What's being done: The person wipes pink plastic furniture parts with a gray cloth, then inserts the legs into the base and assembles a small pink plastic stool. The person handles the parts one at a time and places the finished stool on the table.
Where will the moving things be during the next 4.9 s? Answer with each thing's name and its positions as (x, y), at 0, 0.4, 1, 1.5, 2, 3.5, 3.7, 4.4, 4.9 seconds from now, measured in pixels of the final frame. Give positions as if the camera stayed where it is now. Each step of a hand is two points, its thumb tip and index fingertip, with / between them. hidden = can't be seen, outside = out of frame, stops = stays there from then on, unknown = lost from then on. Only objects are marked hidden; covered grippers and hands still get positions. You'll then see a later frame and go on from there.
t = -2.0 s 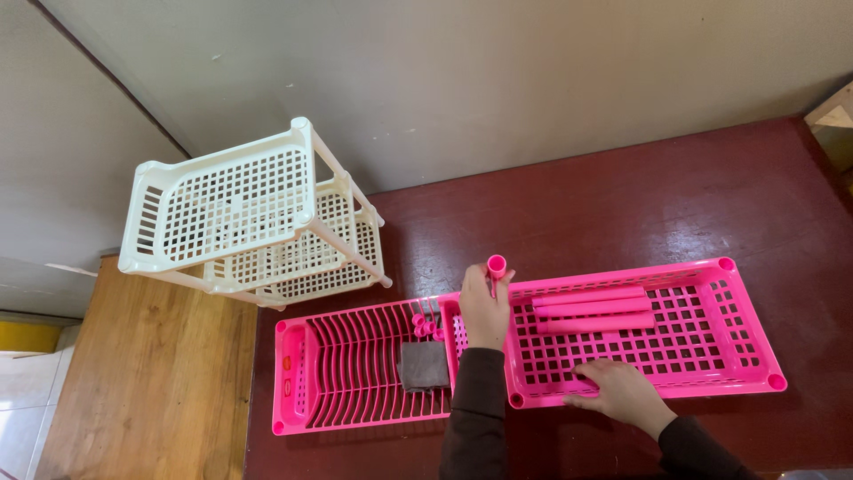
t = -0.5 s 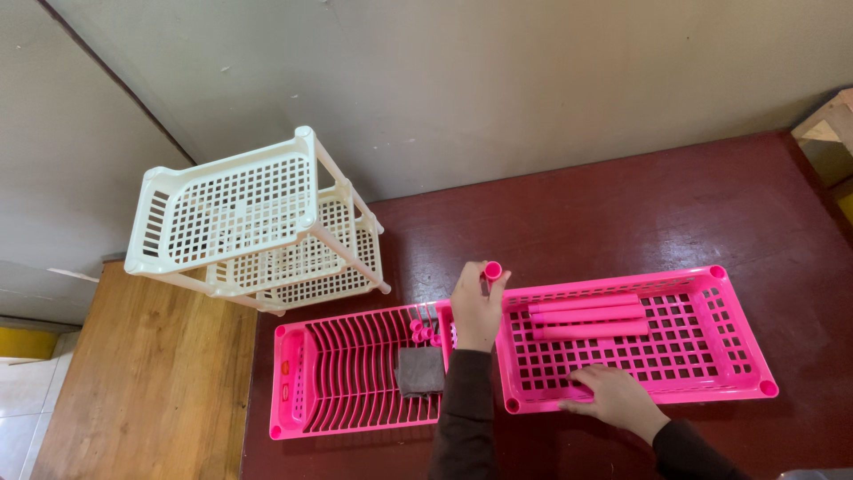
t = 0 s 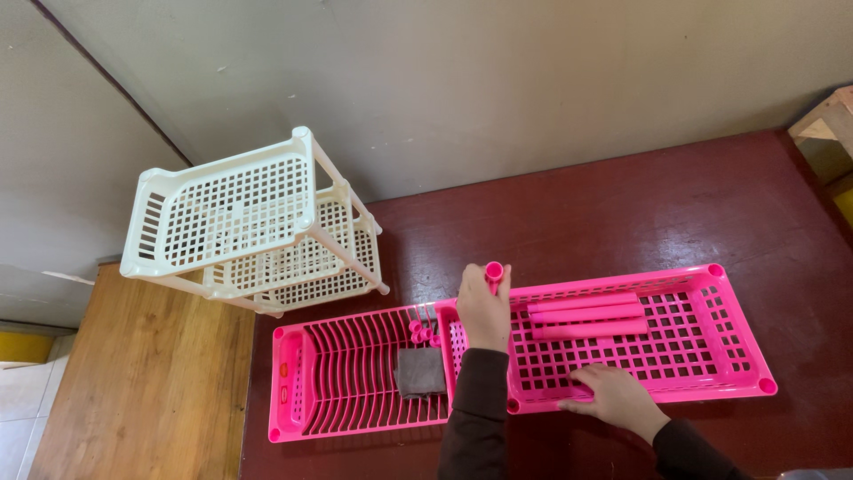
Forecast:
pink plastic tube leg: (590, 329) (590, 329) (590, 329) (590, 329) (590, 329) (614, 336) (636, 335) (798, 263) (776, 250)
left hand: (508, 269)/(490, 280) (499, 282)/(497, 264) (507, 282)/(493, 254) (509, 288)/(491, 264) (557, 338)/(516, 299) (573, 365)/(567, 341) (585, 371)/(582, 349) (707, 428)/(691, 384) (704, 417)/(673, 389)
right hand: (563, 408)/(572, 375) (563, 408)/(570, 378) (562, 407)/(570, 376) (564, 409)/(570, 376) (569, 400)/(571, 372) (636, 341)/(632, 322) (660, 334)/(652, 320) (792, 272)/(802, 251) (765, 258)/(772, 237)

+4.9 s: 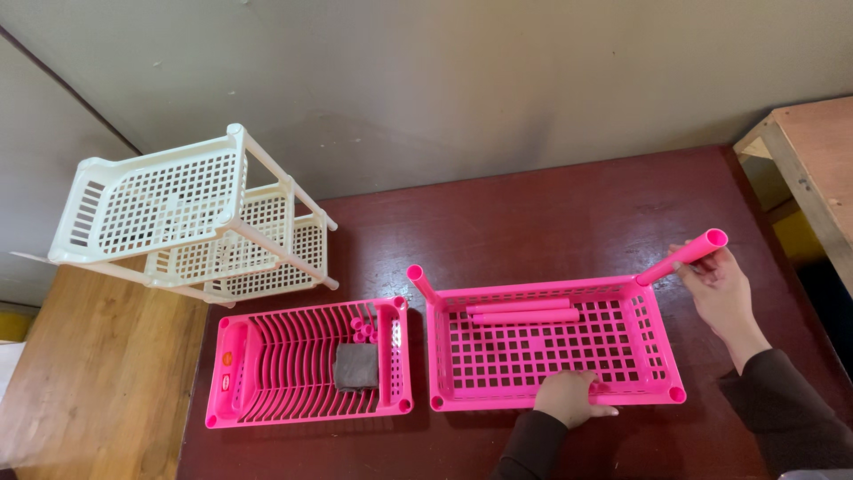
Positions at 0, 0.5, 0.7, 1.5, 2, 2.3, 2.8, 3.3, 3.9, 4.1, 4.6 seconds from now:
right hand: (678, 265)/(686, 244) (676, 270)/(678, 248) (672, 269)/(677, 250) (667, 268)/(672, 254) (667, 267)/(676, 258) (666, 270)/(668, 255) (667, 271)/(666, 257) (661, 268)/(673, 262) (662, 272)/(662, 256) stops

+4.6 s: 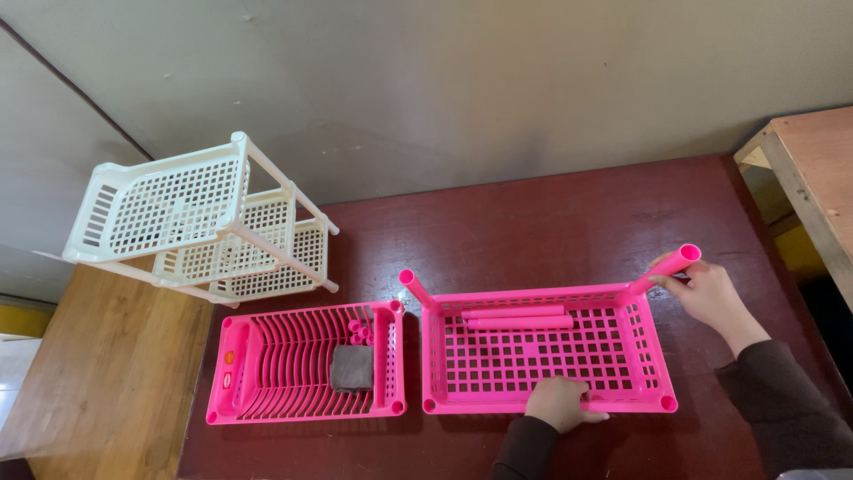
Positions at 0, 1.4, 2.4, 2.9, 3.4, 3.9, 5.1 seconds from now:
pink plastic tube leg: (520, 323) (520, 323) (514, 347) (534, 369) (698, 374) (728, 388) (722, 404)
left hand: (606, 422)/(581, 405) (565, 372)/(563, 366) (481, 374)/(465, 336) (496, 388)/(493, 362) (545, 420)/(537, 383) (561, 414)/(539, 396) (564, 414)/(539, 396)
right hand: (655, 280)/(656, 266) (618, 329)/(630, 310) (539, 363)/(539, 339) (509, 385)/(513, 368) (671, 386)/(677, 360) (702, 404)/(695, 384) (691, 413)/(690, 394)

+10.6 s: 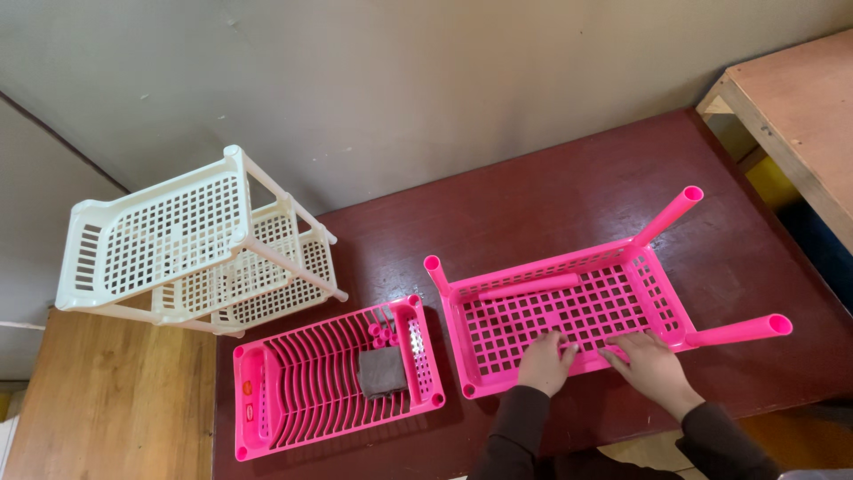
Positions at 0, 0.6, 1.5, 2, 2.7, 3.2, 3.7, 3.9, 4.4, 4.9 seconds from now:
pink plastic tube leg: (528, 287) (530, 293) (463, 341) (456, 375) (456, 396) (480, 387) (479, 391) (477, 392) stops
left hand: (575, 348)/(563, 346) (514, 319)/(515, 291) (483, 359)/(470, 343) (472, 391)/(462, 375) (473, 405)/(465, 397) (482, 399)/(475, 380) (483, 399)/(474, 386) (477, 401)/(479, 383) (480, 400)/(477, 384) (483, 401)/(470, 381)
right hand: (605, 354)/(613, 344) (602, 350)/(613, 350) (611, 347)/(618, 348) (565, 382)/(573, 349) (578, 371)/(576, 362) stops

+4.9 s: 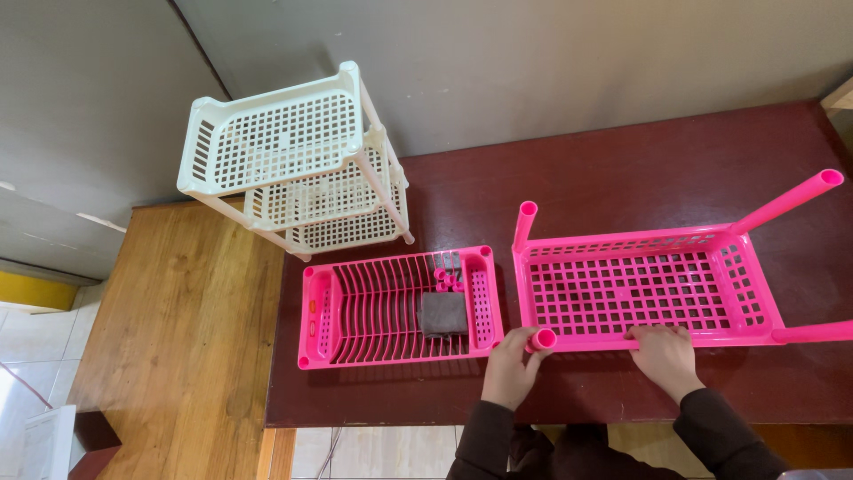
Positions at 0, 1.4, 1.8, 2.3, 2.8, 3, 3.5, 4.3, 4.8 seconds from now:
left hand: (548, 349)/(537, 329) (548, 344)/(537, 330) (547, 345)/(539, 329) (546, 343)/(537, 328) (544, 351)/(547, 323) (538, 349)/(542, 327) (538, 351)/(546, 330) (581, 353)/(553, 345) (565, 326)/(549, 345)

